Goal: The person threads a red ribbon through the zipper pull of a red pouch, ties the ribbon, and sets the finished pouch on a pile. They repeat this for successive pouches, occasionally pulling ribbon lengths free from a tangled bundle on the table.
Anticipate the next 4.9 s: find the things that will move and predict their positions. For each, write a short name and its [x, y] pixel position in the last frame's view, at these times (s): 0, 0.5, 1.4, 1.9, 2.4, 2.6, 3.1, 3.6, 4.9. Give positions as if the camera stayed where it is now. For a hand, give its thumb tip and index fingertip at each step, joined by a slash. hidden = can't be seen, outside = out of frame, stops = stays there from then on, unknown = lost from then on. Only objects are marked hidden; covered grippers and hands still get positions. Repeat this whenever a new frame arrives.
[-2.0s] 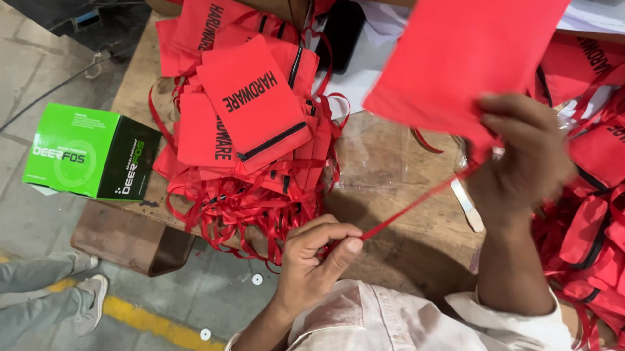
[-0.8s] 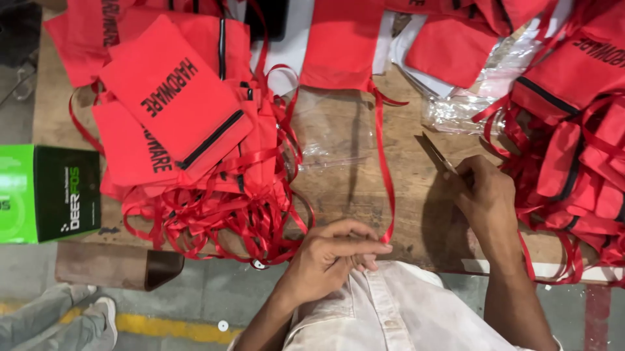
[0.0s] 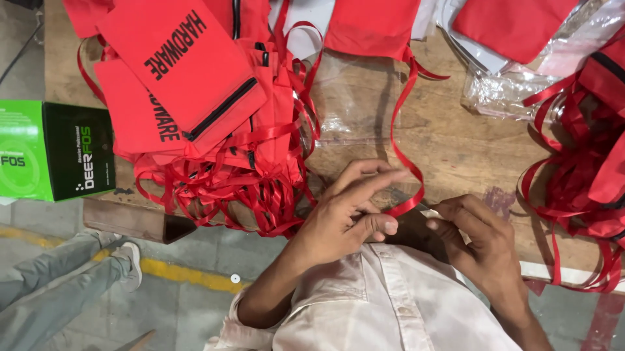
small knife with pale handle: [430, 210] [432, 239] [441, 213] [436, 179] [439, 176] [442, 178] [436, 184] [578, 167] [434, 157]
red satin ribbon: [405, 161] [434, 169] [386, 185] [382, 192] [381, 195] [377, 190] [375, 186] [356, 184] [375, 188]
left hand: [391, 221]/[404, 174] [366, 232]/[453, 198] [367, 178]/[371, 170] [371, 202]/[368, 190] [381, 205]/[362, 200] [375, 198]/[362, 190] [368, 191]/[359, 184] [356, 194]/[351, 180] [289, 287]/[299, 265]
right hand: [433, 224]/[437, 211] [433, 252]/[434, 240] [435, 222]/[433, 216] [435, 199]/[436, 193] [437, 195]/[437, 191] [443, 195]/[444, 189] [443, 195]/[444, 189] [569, 177]/[567, 177] outside

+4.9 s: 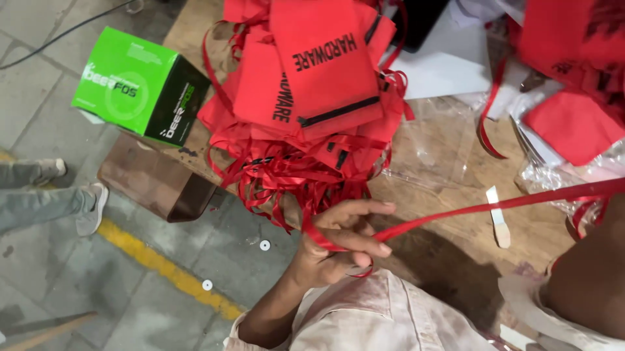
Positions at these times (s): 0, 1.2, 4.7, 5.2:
red satin ribbon: hidden [319, 224] [469, 228] [447, 237]
left hand: [370, 265]/[382, 250] [302, 199]/[294, 198] [430, 249]/[445, 236] [421, 239]/[432, 216]

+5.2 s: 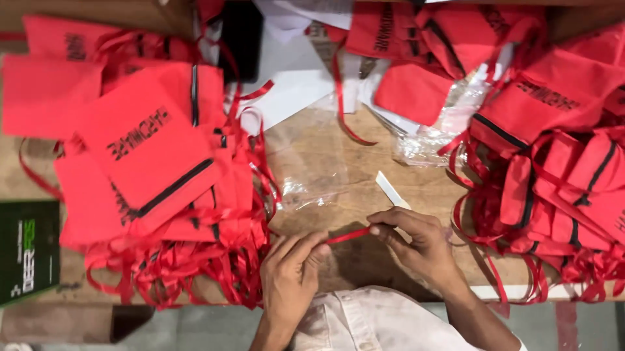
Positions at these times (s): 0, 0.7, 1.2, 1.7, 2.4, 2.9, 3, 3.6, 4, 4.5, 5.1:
red zippered pouch: [471, 35] [490, 38] [438, 126] [343, 162] [345, 160] [342, 157] [341, 157] [342, 158] [340, 159] [346, 162] [346, 162]
red satin ribbon: [349, 235] [346, 245] [347, 250] [359, 258] [374, 233] hidden hidden hidden hidden [362, 215] [372, 248]
left hand: [325, 250]/[321, 226] [333, 248]/[338, 236] [335, 253]/[340, 243] [350, 259]/[351, 251] [361, 230]/[364, 224] [339, 204]/[348, 197] [338, 204]/[347, 197] [340, 202]/[347, 198] [340, 208]/[348, 200] [355, 214]/[357, 214] [365, 224]/[358, 219]
right hand: [375, 232]/[371, 219] [442, 66]/[462, 38] [493, 109]/[498, 94] [408, 207]/[388, 189] [422, 198]/[420, 183] [405, 193]/[388, 164] [406, 189]/[390, 163] [413, 186]/[395, 166] [390, 186]/[388, 156] [385, 215]/[383, 197] [387, 227]/[378, 227]

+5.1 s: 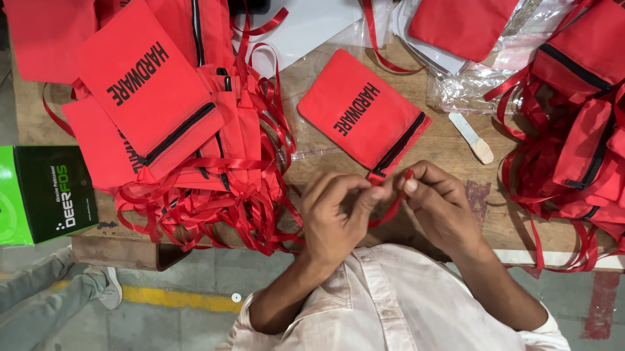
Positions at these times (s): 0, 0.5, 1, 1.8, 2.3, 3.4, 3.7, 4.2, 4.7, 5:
red zippered pouch: [363, 112] [363, 112] [363, 112] [384, 116] [381, 125] stops
red satin ribbon: [390, 212] [396, 209] [394, 217] [387, 211] [391, 211] [398, 210] [398, 211] [396, 212] [391, 240] [392, 239]
left hand: [381, 187]/[372, 181] [379, 210]/[377, 205] [371, 189]/[382, 167] [398, 200]/[401, 179] [389, 201]/[391, 187] [389, 205]/[393, 189] [390, 205]/[393, 189] [392, 201]/[394, 186] stops
right hand: [411, 186]/[400, 186] [397, 222]/[390, 209] [424, 187]/[419, 187] [409, 167]/[401, 167] [409, 170]/[401, 171] [411, 170]/[401, 173] [411, 170]/[401, 173] [429, 172]/[418, 173] [434, 201]/[421, 204] [431, 199]/[418, 203]

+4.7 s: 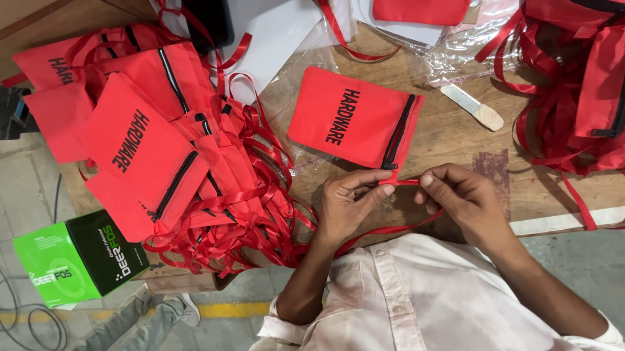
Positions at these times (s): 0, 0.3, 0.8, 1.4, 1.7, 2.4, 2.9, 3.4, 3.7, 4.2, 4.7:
red zippered pouch: [353, 118] [354, 118] [354, 118] [353, 118] [354, 118] [354, 120] [355, 122] [354, 121] [356, 119] [348, 121] [333, 126]
red satin ribbon: [393, 229] [393, 228] [394, 230] [394, 229] [394, 228] [393, 231] [393, 233] [393, 227] [393, 225] [384, 228] [362, 221]
left hand: [389, 190]/[388, 173] [389, 190]/[388, 173] [390, 190]/[389, 173] [392, 188]/[391, 173] [392, 189]/[391, 172] [393, 192]/[392, 175] [394, 194]/[392, 176] [393, 191]/[391, 176] [389, 188]/[393, 173] [369, 183]/[363, 179] [357, 188]/[347, 186]
right hand: [430, 180]/[421, 185] [427, 178]/[417, 185] [429, 179]/[419, 183] [430, 178]/[419, 183] [428, 181]/[419, 185] [425, 179]/[416, 186] [410, 183]/[403, 191] [416, 188]/[411, 182] [412, 187]/[406, 181] [393, 197]/[373, 169] [366, 193]/[350, 175]

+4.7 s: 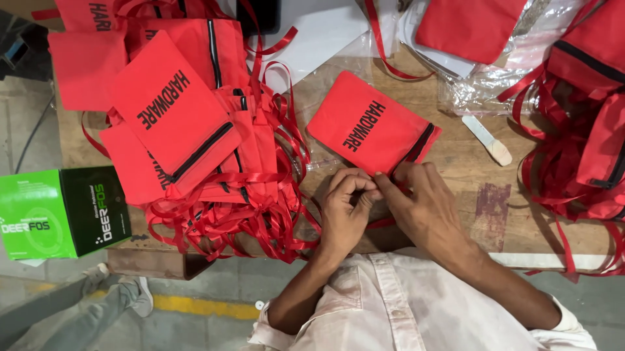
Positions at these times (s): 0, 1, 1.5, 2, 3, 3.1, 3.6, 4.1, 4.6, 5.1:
red zippered pouch: [372, 127] [333, 114] [285, 188] [255, 172] [249, 208] [255, 204] [276, 175] [262, 193] [258, 218] [322, 247]
red satin ribbon: [382, 222] [371, 215] [309, 191] [306, 177] [259, 207] [262, 203] hidden hidden hidden hidden
left hand: [382, 190]/[371, 187] [372, 191]/[374, 180] [302, 212]/[306, 196] [296, 193]/[283, 183] [246, 234]/[264, 205] [246, 234]/[264, 202] [275, 220]/[302, 202] [256, 218]/[267, 193] [283, 212]/[277, 200] [297, 226]/[286, 210]
right hand: [391, 196]/[381, 175] [386, 165]/[378, 151] unknown

